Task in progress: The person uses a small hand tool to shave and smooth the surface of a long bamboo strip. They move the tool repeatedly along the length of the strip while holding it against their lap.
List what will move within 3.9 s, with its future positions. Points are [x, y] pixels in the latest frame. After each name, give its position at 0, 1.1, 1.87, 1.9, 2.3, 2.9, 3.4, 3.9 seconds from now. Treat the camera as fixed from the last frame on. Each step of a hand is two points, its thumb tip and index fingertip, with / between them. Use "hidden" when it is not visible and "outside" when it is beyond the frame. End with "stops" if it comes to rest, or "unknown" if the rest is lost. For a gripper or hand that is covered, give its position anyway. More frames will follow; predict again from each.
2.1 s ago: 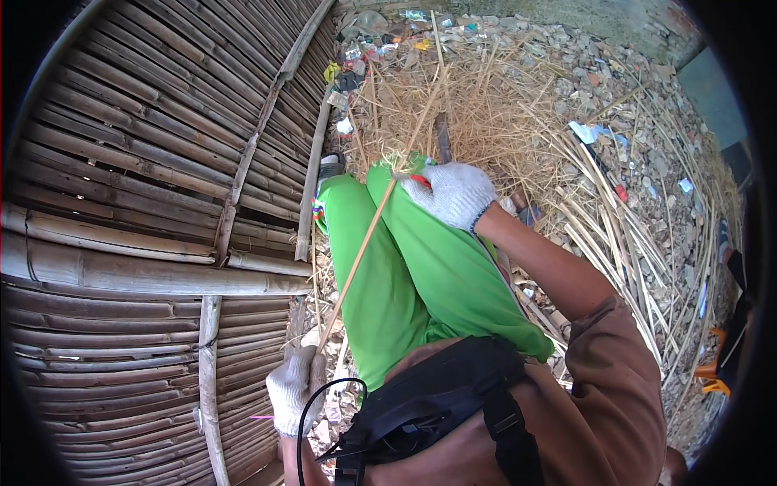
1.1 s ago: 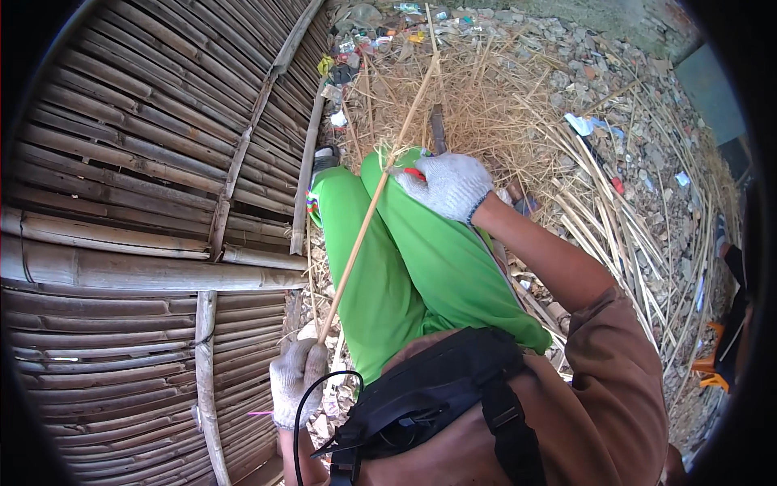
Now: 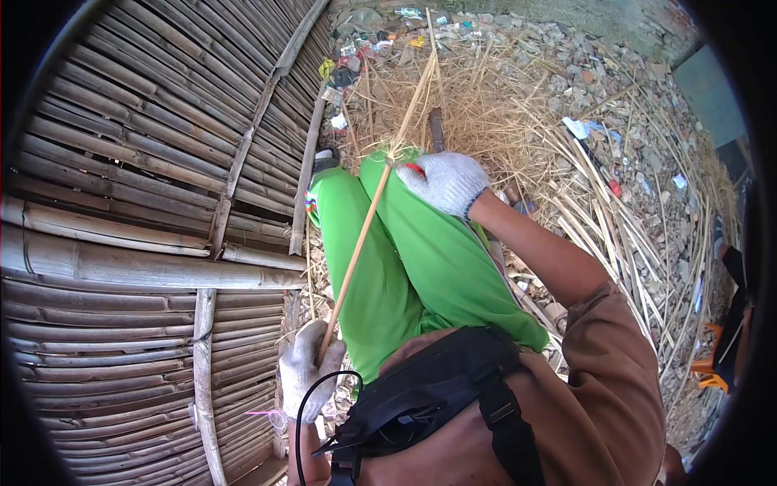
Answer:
long bamboo strip: [376, 198] [376, 201] [391, 178] [385, 186] [385, 165] [384, 191] [382, 79] [422, 110]
small red-handled knife: [414, 168] [414, 168] [421, 166] [419, 166] [410, 171] [422, 163] [389, 47] [443, 35]
left hand: [332, 340]/[325, 329] [329, 348]/[329, 343] [343, 292]/[342, 288] [335, 311]/[334, 306] [349, 297]/[344, 286] [331, 342]/[327, 331] [376, 219]/[366, 208] [415, 204]/[409, 198]
right hand: [400, 176]/[425, 183] [400, 175]/[426, 182] [405, 174]/[430, 180] [405, 175]/[431, 180] [400, 179]/[425, 182] [405, 166]/[428, 174] [364, 58]/[395, 63] [411, 49]/[421, 64]

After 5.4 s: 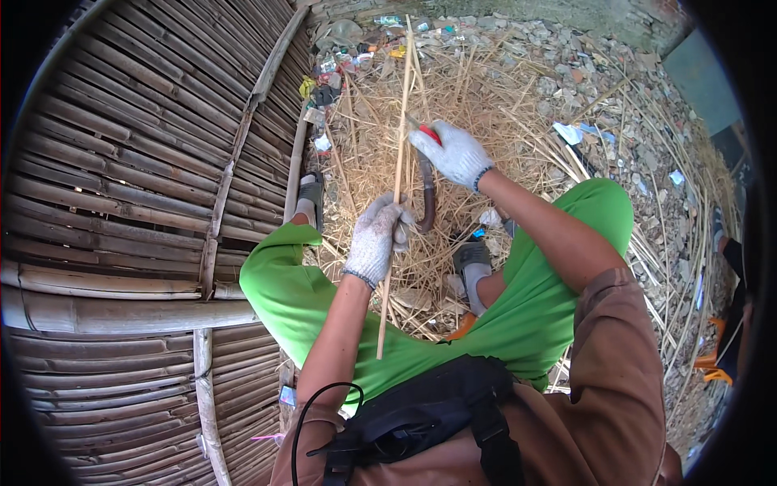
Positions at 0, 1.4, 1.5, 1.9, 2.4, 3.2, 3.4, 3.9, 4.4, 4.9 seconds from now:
long bamboo strip: [397, 188] [396, 220] [397, 221] [398, 215] [389, 211] [386, 224] [395, 219] [390, 219] [377, 222] [389, 214]
small red-handled knife: [429, 132] [411, 180] [416, 172] [419, 164] [464, 113] [402, 208] [414, 159] [412, 181] [453, 105] [451, 114]
left hand: [396, 208]/[403, 199] [398, 235]/[405, 239] [397, 239]/[406, 243] [395, 232]/[404, 232] [388, 240]/[395, 239] [392, 235]/[401, 234] [398, 242]/[406, 245] [394, 235]/[401, 238] [383, 238]/[397, 244] [381, 242]/[400, 249]
right hand: [409, 144]/[430, 146] [404, 189]/[427, 187] [417, 169]/[439, 173] [415, 172]/[433, 172] [444, 122]/[464, 134] [398, 212]/[418, 204] [408, 164]/[436, 172] [400, 194]/[427, 189] [439, 114]/[456, 123] [428, 125]/[451, 132]

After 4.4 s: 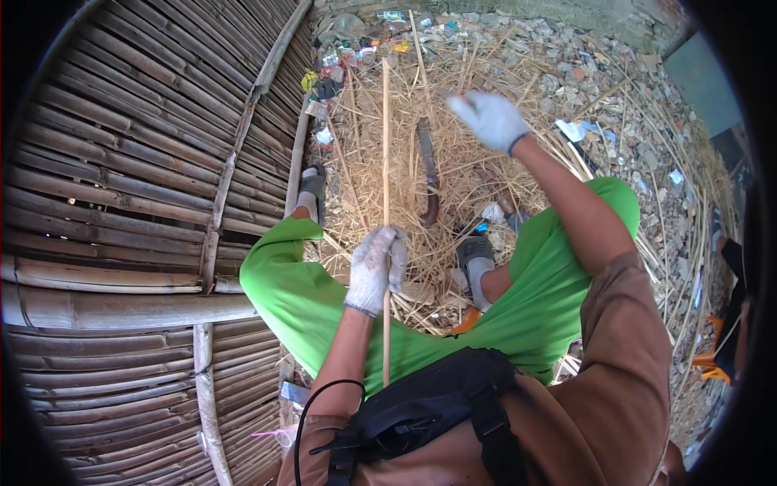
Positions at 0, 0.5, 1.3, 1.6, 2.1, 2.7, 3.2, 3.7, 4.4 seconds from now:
long bamboo strip: [386, 213] [399, 205] [459, 32] [443, 23] [427, 183] [381, 229] [374, 231] [360, 268] [354, 293]
small red-handled knife: [463, 98] [461, 108] [469, 44] [603, 44] [483, 67] [406, 196] stops
left hand: [392, 229]/[405, 235] [391, 233]/[409, 240] [405, 131]/[396, 117] [352, 120]/[350, 115] [378, 271]/[387, 270] [374, 244]/[381, 247] [371, 243]/[378, 253] [352, 300]/[357, 310] [327, 410]/[327, 403]
right hand: [450, 107]/[465, 117] [438, 117]/[459, 126] [442, 50]/[447, 63] [575, 17]/[562, 28] [472, 73]/[482, 81] [404, 206]/[425, 199] [399, 212]/[424, 207] stops

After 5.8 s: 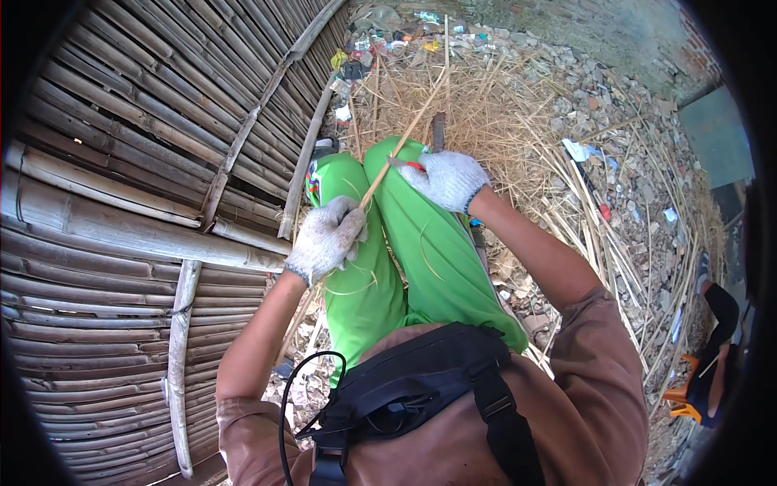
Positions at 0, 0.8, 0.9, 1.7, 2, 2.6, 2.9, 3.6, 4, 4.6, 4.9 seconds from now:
long bamboo strip: [365, 200] [345, 246] [342, 254] [383, 169] [377, 184] [353, 230] [341, 260] [386, 172] [374, 196] [348, 242] [337, 263]
left hand: [362, 213]/[362, 224] [306, 329]/[305, 326] [302, 342]/[302, 337] [384, 174]/[384, 190] [377, 187]/[379, 201] [330, 270]/[335, 277] [300, 350]/[303, 350] [390, 171]/[389, 191] [373, 199]/[373, 220] [315, 305]/[318, 309] [291, 351]/[291, 344]

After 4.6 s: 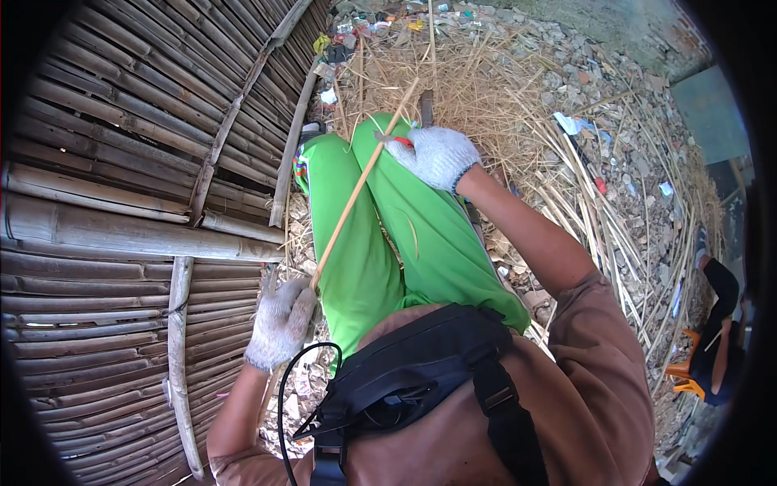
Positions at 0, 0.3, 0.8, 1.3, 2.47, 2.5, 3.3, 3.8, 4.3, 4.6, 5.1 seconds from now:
long bamboo strip: [340, 225] [330, 247] [355, 195] [368, 168] [331, 238] [333, 234] [369, 168] [345, 215] [344, 236] [370, 169] [359, 190]
left hand: [310, 292]/[313, 295] [289, 342]/[288, 334] [347, 219]/[343, 218] [366, 178]/[361, 178] [293, 328]/[288, 314] [297, 324]/[292, 310] [373, 175]/[369, 187] [332, 258]/[329, 264] [320, 315]/[317, 321] [368, 178]/[360, 188] [357, 201]/[352, 209]

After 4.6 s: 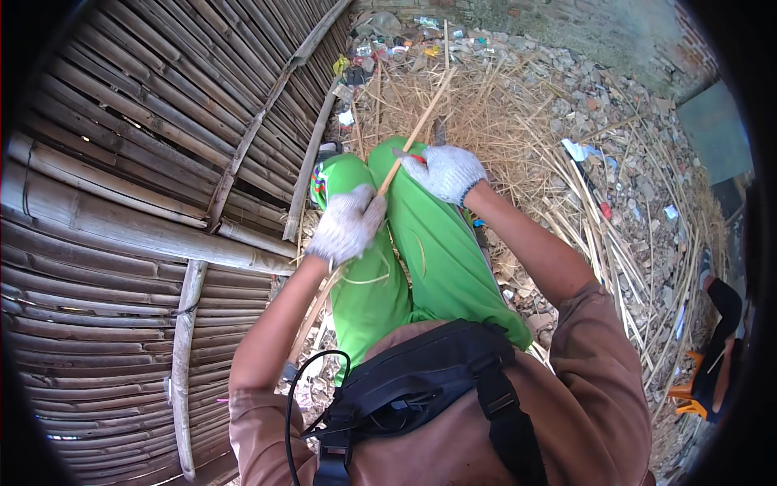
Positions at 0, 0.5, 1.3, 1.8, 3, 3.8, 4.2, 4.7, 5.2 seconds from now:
long bamboo strip: [382, 191] [371, 210] [358, 249] [383, 186] [356, 245] [373, 201] [355, 234] [354, 247] [379, 179]
left hand: [380, 199]/[372, 208] [369, 220]/[364, 227] [331, 317]/[327, 321] [391, 177]/[391, 191] [332, 320]/[327, 313] [372, 213]/[360, 214] [336, 281]/[330, 281] [324, 325]/[321, 318] [391, 172]/[386, 185]

